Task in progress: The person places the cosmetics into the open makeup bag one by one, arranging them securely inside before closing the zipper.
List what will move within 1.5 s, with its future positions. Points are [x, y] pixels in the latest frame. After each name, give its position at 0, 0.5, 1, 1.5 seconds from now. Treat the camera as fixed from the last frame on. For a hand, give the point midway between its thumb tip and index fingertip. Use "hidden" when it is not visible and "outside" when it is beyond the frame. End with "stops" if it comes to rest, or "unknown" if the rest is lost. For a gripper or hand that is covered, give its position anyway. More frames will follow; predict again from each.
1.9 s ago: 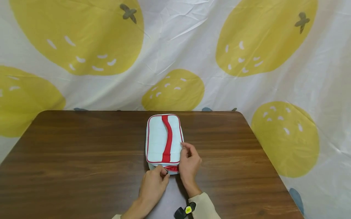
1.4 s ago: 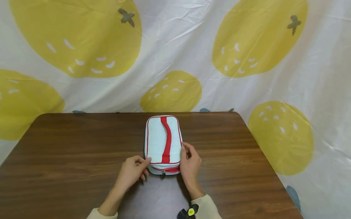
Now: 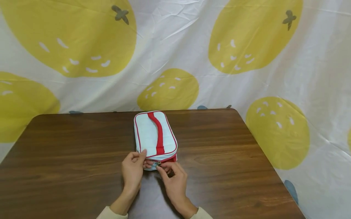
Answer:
left hand: [150, 150] [153, 152] [145, 151] [138, 145]

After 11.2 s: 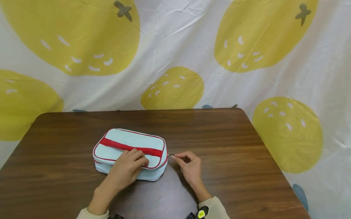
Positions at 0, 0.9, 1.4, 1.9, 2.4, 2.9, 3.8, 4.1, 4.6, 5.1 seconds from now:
pale blue makeup bag with red trim and handle: [131, 154] [131, 154] [129, 154] [129, 155] [130, 155] [132, 154] [132, 155] [138, 162] [139, 161] [143, 148]
left hand: [150, 162] [163, 160] [160, 165] [159, 165] [157, 169] [147, 150] [147, 157] [151, 166] [156, 154] [160, 138]
right hand: [176, 154] [176, 154] [176, 155] [175, 155] [176, 154] [177, 154] [177, 153] [180, 149] [181, 146] [188, 144]

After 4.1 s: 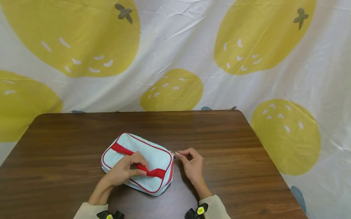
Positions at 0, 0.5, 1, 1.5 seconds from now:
pale blue makeup bag with red trim and handle: [138, 164] [138, 163] [142, 150] [143, 146]
left hand: [151, 168] [156, 155] [160, 140] [160, 135]
right hand: [179, 151] [181, 148] [188, 146] [187, 145]

